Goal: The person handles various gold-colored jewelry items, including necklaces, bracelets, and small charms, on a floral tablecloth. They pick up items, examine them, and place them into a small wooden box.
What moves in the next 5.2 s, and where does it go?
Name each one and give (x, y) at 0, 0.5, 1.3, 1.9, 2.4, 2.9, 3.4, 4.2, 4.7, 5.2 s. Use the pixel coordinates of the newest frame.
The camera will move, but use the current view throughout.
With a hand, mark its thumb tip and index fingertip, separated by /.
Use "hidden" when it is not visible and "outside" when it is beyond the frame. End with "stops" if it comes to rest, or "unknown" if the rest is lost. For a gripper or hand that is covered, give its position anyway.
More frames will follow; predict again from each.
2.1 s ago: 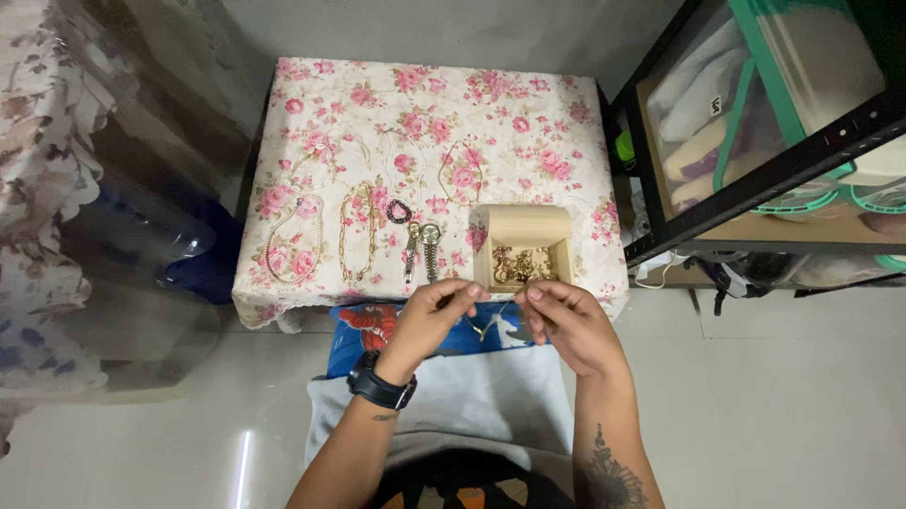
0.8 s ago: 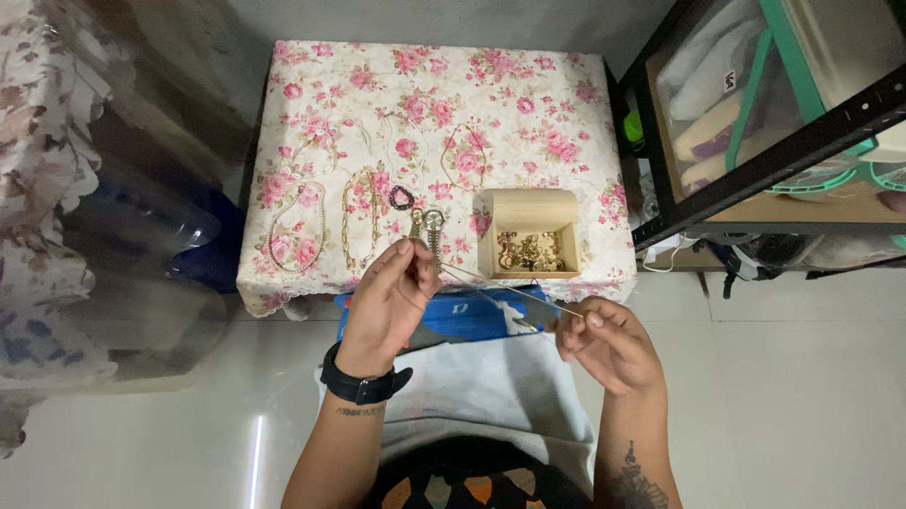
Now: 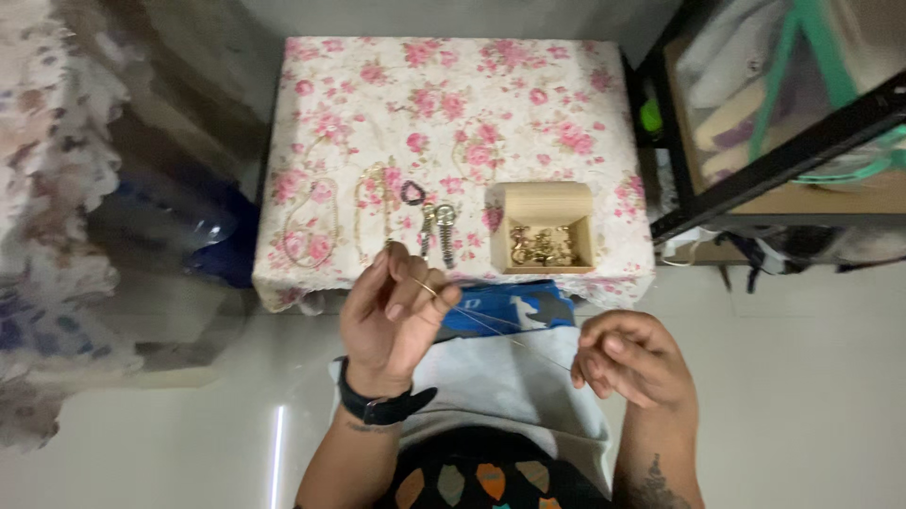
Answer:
thin gold chain necklace: (488, 322) (472, 353) (424, 294) (440, 289) (460, 273) (462, 276) (464, 273) (510, 275) (517, 287) (519, 282)
small gold pendant: hidden hidden hidden hidden hidden hidden (566, 250) (546, 287) (533, 292) (536, 289)
left hand: (382, 255)/(395, 276) (360, 249)/(361, 286) (379, 257)/(381, 294) (402, 249)/(399, 282) (433, 243)/(429, 276) (435, 247)/(433, 277) (439, 246)/(439, 273) (508, 282)/(527, 293) (513, 292)/(528, 298) (518, 289)/(532, 298)
right hand: (614, 341)/(590, 342) (553, 433)/(537, 414) (535, 389)/(502, 375) (589, 248)/(582, 234) (569, 251)/(580, 232) (555, 257)/(579, 235) (556, 257)/(565, 245) (565, 287)/(565, 284) (547, 296)/(553, 290) (546, 300)/(553, 290)

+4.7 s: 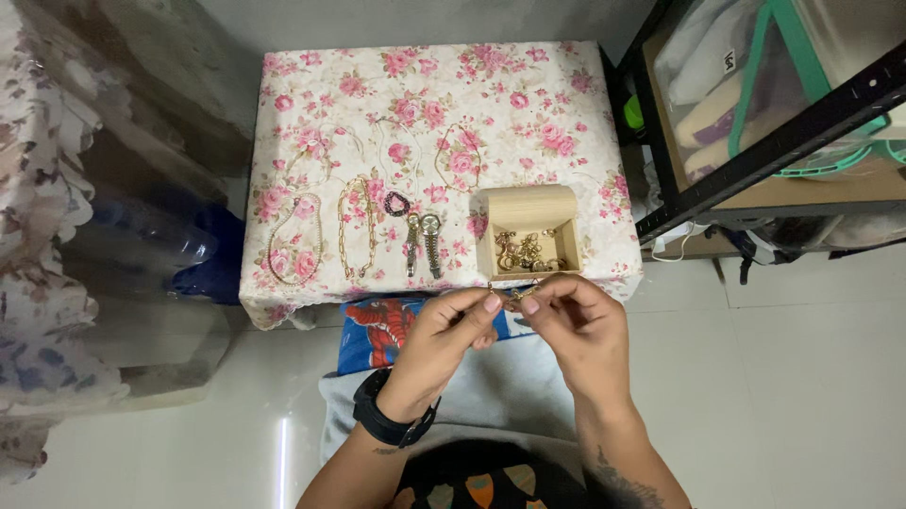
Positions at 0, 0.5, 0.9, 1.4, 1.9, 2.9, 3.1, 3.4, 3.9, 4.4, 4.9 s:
thin gold chain necklace: (498, 297) (500, 292) (499, 294) (502, 302) (515, 291) (510, 295) (499, 306) (493, 306) (491, 304) (498, 310) (498, 320)
small gold pendant: (515, 301) (516, 299) (514, 302) (504, 307) (541, 285) (528, 310) (527, 313) (524, 308) (508, 307) (507, 324) (507, 327)
left hand: (494, 302)/(511, 307) (499, 300)/(514, 307) (502, 305)/(508, 309) (498, 322)/(506, 305) (459, 315)/(491, 279) (478, 304)/(494, 283) (476, 305)/(463, 252) (478, 307)/(459, 255) (480, 309)/(468, 276) (485, 318)/(481, 300) (489, 325)/(487, 307)
right hand: (529, 304)/(535, 298) (527, 309)/(532, 299) (523, 316)/(519, 293) (512, 317)/(511, 294) (551, 287)/(548, 279) (547, 302)/(537, 297) (544, 304)/(534, 297) (543, 305)/(533, 295) (532, 307)/(521, 301) (516, 332)/(510, 316) (517, 332)/(511, 316)

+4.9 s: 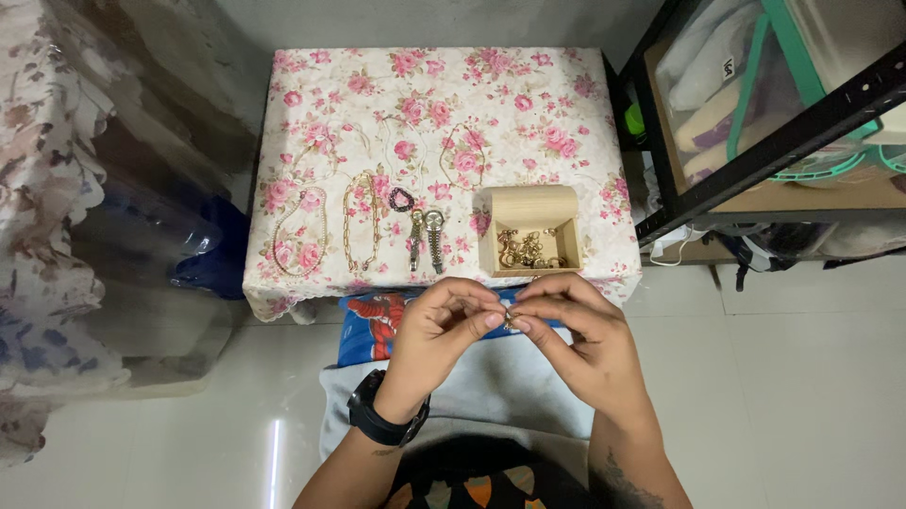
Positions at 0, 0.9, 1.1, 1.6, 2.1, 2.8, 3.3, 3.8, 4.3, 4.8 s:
thin gold chain necklace: (503, 312) (506, 319) (506, 319) (503, 314) (503, 313) (502, 308) (503, 303) (513, 299) (503, 302) (503, 291)
small gold pendant: (511, 320) (522, 309) (519, 309) (515, 305) (515, 304) (513, 301) (509, 301) (499, 301) stops
left hand: (493, 318)/(492, 301) (496, 321)/(494, 295) (498, 321)/(494, 296) (492, 314)/(488, 295) (491, 316)/(485, 298) (493, 311)/(483, 292) (494, 308)/(486, 290) (483, 303)/(481, 287) stops
right hand: (521, 324)/(516, 308) (531, 312)/(532, 295) (528, 315)/(531, 297) (522, 312)/(528, 294) (524, 309)/(530, 294) (516, 310)/(528, 293) (514, 311)/(522, 294) (551, 295)/(549, 288) (506, 316)/(506, 300) (523, 303)/(521, 296)

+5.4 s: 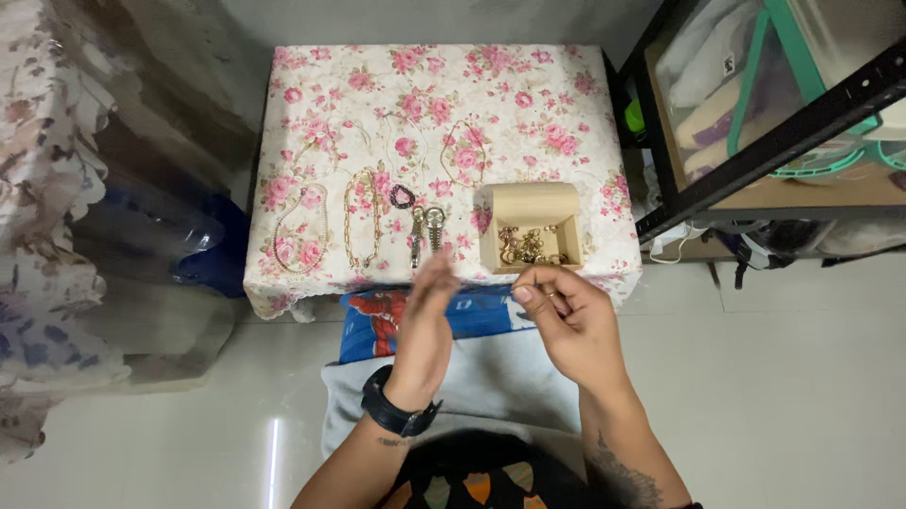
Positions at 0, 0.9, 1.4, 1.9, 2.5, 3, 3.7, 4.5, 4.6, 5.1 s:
thin gold chain necklace: (503, 293) (505, 293) (514, 298) (513, 295) (514, 303) (508, 306) (508, 321) (506, 326) (506, 326) (505, 312)
left hand: (450, 286)/(452, 258) (488, 299)/(498, 292) (503, 303)/(514, 292) (501, 303)/(510, 295) (503, 309)/(508, 299) (496, 310)/(504, 309) (497, 328)/(502, 317) (497, 331)/(500, 320) (497, 331)/(500, 320) (493, 316)/(493, 315)
right hand: (518, 291)/(517, 288) (538, 304)/(533, 287) (526, 311)/(526, 298) (518, 309)/(523, 292) (522, 315)/(530, 296) (511, 318)/(523, 309) (518, 326)/(521, 316) (518, 336)/(518, 323) (520, 336)/(519, 323) (514, 325)/(512, 296)

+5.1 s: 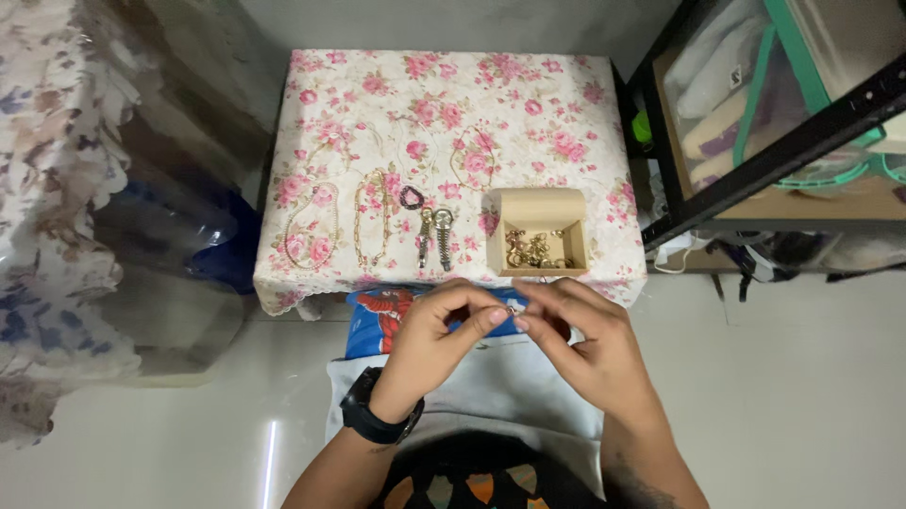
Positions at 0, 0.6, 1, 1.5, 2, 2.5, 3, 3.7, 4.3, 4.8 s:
thin gold chain necklace: (512, 311) (506, 252) (503, 202) (472, 174) (441, 151) (414, 141) (404, 127) (441, 1) outside (434, 38)
small gold pendant: hidden hidden (481, 311) (467, 297) (437, 278) (405, 248) (382, 230) (418, 130) (439, 86) hidden
left hand: (501, 314)/(500, 314) (485, 277)/(505, 281) (473, 273)/(508, 278) (454, 285)/(482, 250) (434, 278)/(445, 239) (396, 248)/(401, 232) (372, 241)/(373, 224) (404, 165)/(414, 136) (404, 136)/(426, 106) (434, 140)/(446, 104)
right hand: (522, 324)/(520, 295) (543, 208)/(533, 216) (536, 74)/(527, 83) (515, 21)/(479, 36) outside/(438, 3) outside (439, 3)/(423, 3) unknown

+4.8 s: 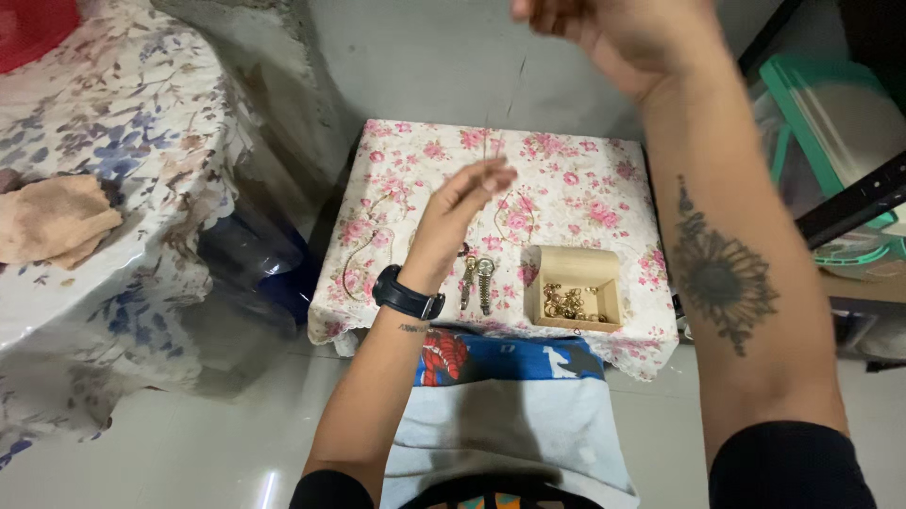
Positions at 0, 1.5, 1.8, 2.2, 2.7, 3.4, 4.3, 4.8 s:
thin gold chain necklace: (507, 113) (499, 271) (487, 273) (488, 242) (513, 205) (528, 185) (554, 213) (552, 216)
small wooden jewelry box: (578, 290) (578, 290) (578, 290) (559, 283) (548, 282) stops
left hand: (490, 186)/(500, 161) (493, 276)/(498, 250) (482, 270)/(486, 251) (481, 241)/(484, 224) (506, 204)/(510, 190) (522, 181)/(524, 170) (547, 244)/(547, 240) (535, 247)/(540, 239)
right hand: outside/(526, 0) (527, 229)/(521, 221) (539, 260)/(535, 252) (544, 320)/(540, 308) (540, 319)/(535, 314) (524, 317)/(527, 310) stops

